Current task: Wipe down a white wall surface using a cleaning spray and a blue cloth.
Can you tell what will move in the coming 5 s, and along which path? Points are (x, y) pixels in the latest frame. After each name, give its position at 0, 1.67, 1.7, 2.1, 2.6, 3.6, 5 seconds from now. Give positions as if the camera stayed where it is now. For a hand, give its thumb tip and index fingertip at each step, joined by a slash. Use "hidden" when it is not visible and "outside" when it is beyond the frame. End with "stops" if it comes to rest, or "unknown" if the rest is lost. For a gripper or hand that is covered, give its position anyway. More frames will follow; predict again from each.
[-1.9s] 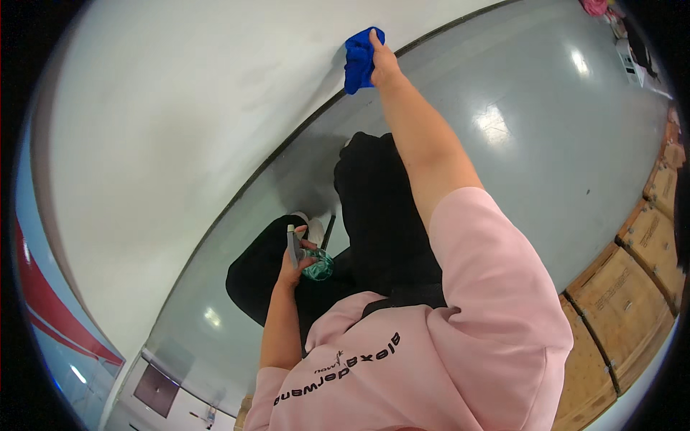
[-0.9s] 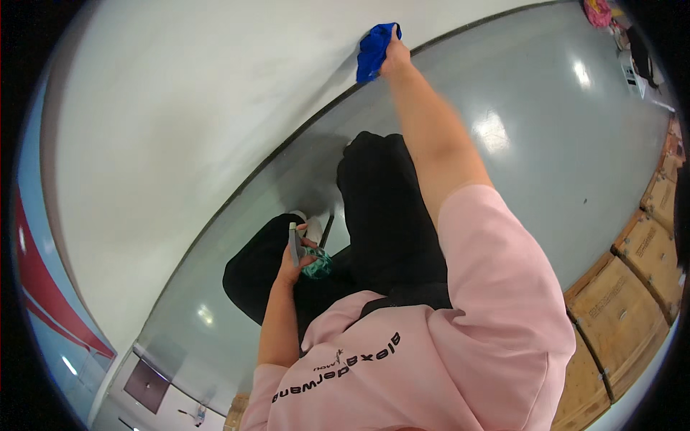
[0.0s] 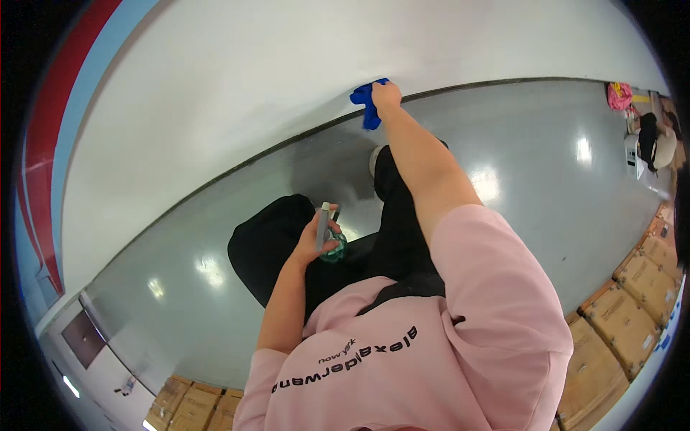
blue cloth: (368, 101) (326, 129) (323, 129) (336, 132) (313, 133) (253, 104) (223, 107)
green spray bottle with gray trigger head: (328, 235) (351, 241) (350, 240) (375, 232) (385, 229) (385, 215) (386, 212)
left hand: (334, 245)/(332, 206) (351, 253)/(356, 215) (348, 254)/(352, 216) (366, 249)/(378, 208) (377, 251)/(388, 213) (382, 230)/(391, 192) (380, 227)/(391, 191)
right hand: (373, 84)/(377, 88) (327, 111)/(327, 110) (321, 111)/(320, 112) (328, 116)/(331, 114) (318, 113)/(314, 111) (247, 82)/(245, 84) (205, 74)/(210, 78)

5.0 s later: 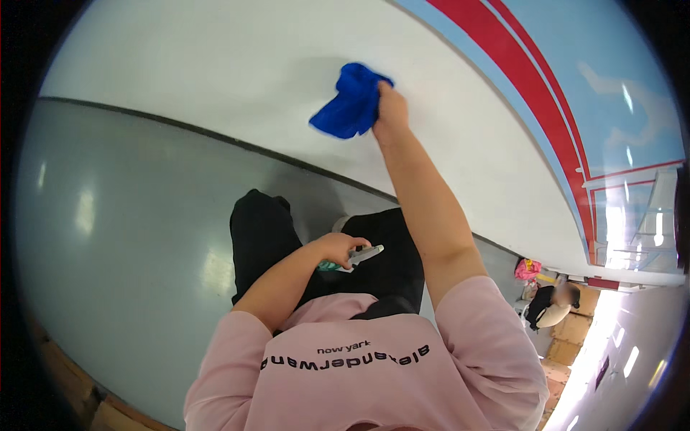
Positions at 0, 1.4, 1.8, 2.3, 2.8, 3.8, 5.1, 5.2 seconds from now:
blue cloth: (351, 102) (474, 111) (443, 108) (440, 99) (442, 80) (492, 126) (452, 117) (463, 119)
green spray bottle with gray trigger head: (353, 259) (344, 259) (340, 257) (340, 256) (339, 258) (338, 259) (332, 254) (332, 256)
left hand: (341, 267)/(366, 245) (336, 267)/(360, 244) (331, 266)/(354, 245) (333, 266)/(356, 242) (330, 267)/(354, 245) (328, 267)/(352, 244) (323, 264)/(347, 239) (322, 264)/(346, 239)
right hand: (375, 79)/(366, 81) (457, 121)/(470, 106) (431, 121)/(430, 117) (429, 116)/(428, 113) (433, 96)/(433, 86) (473, 137)/(483, 126) (445, 127)/(444, 118) (466, 120)/(465, 111)

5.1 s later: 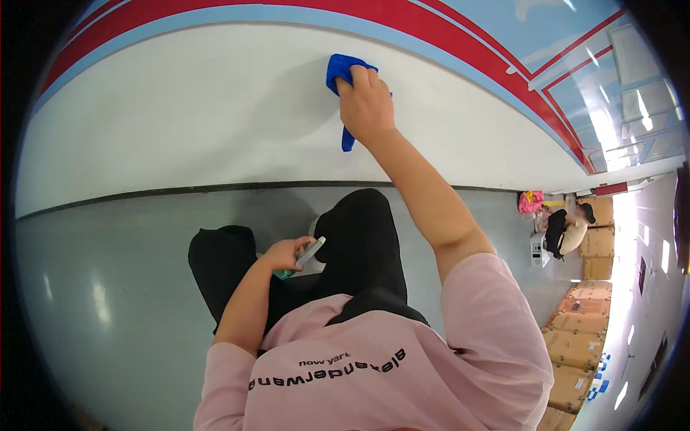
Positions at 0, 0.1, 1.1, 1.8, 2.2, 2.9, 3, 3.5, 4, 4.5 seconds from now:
blue cloth: (345, 78) (356, 74) (331, 116) (359, 108) (352, 123) (381, 160) (357, 151) (342, 149) (330, 150) (330, 149)
right hand: (342, 91)/(337, 83) (359, 74)/(355, 65) (326, 128)/(325, 125) (353, 121)/(353, 119) (348, 120)/(350, 117) (388, 142)/(387, 144) (361, 132)/(359, 134) (372, 121)/(362, 127) (351, 115)/(354, 123) (345, 116)/(349, 122)

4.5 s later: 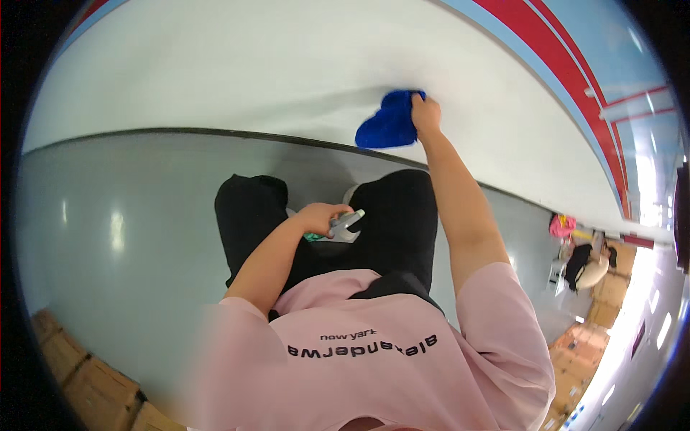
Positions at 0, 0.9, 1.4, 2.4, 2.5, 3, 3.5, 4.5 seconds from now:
blue cloth: (390, 122) (286, 55) (278, 46) (283, 52) (281, 51) (272, 51) (262, 51) (249, 60)
green spray bottle with gray trigger head: (335, 226) (356, 218) (360, 222) (356, 225) (356, 225) (356, 225) (362, 226) (369, 217)
left hand: (324, 238)/(348, 209) (352, 227)/(373, 196) (356, 232)/(378, 204) (351, 236)/(374, 206) (352, 234)/(374, 206) (352, 234)/(375, 207) (356, 236)/(381, 208) (364, 231)/(387, 203)
right hand: (412, 93)/(414, 100) (298, 16)/(296, 25) (287, 12)/(279, 19) (286, 38)/(288, 51) (286, 36)/(293, 53) (275, 40)/(286, 48) (268, 50)/(271, 46) (254, 69)/(255, 67)

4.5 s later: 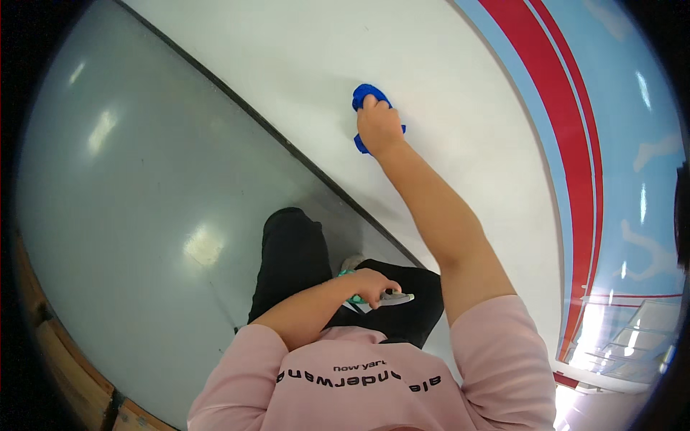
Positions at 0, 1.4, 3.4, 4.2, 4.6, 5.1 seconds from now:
blue cloth: (367, 108) (358, 135) (357, 154) (356, 140) (350, 129) (338, 118)
right hand: (365, 119)/(366, 118) (350, 138)/(353, 138) (354, 163)/(357, 162) (355, 134)/(364, 136) (352, 128)/(354, 129) (334, 118)/(337, 119)

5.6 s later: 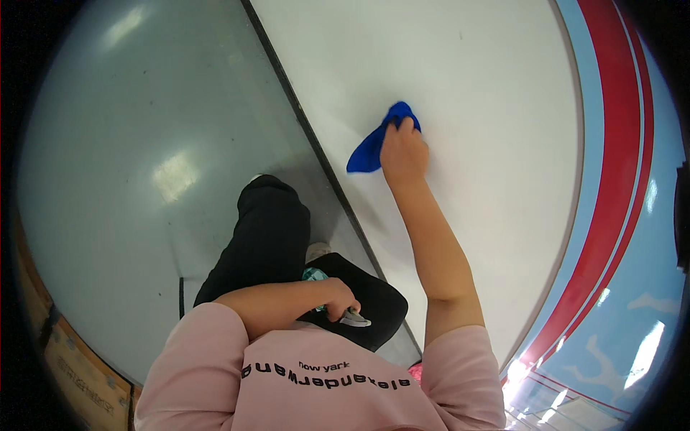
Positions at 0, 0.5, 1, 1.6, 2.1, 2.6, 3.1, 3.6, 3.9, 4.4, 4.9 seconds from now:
blue cloth: (379, 138) (360, 175) (390, 270) (360, 290) (353, 307) (337, 300) (340, 258) (353, 132) (342, 115) (352, 117) (315, 99)
green spray bottle with gray trigger head: (332, 298) (334, 292) (319, 277) (299, 305) (300, 313) (295, 303) (294, 254) (307, 234) (307, 243) (302, 247) (302, 248)
left hand: (325, 317)/(351, 313) (326, 308)/(355, 299) (313, 286)/(347, 265) (298, 312)/(329, 288) (300, 322)/(335, 297) (299, 313)/(327, 285) (301, 258)/(324, 225) (304, 246)/(324, 214) (303, 254)/(327, 230) (302, 259)/(324, 237) (301, 262)/(313, 245)
right hand: (391, 135)/(392, 135) (378, 177)/(375, 165) (407, 273)/(398, 259) (364, 291)/(362, 288) (362, 308)/(365, 292) (336, 299)/(344, 284) (357, 242)/(353, 232) (381, 108)/(374, 106) (374, 104)/(365, 97) (374, 104)/(367, 97) (358, 83)/(351, 78)

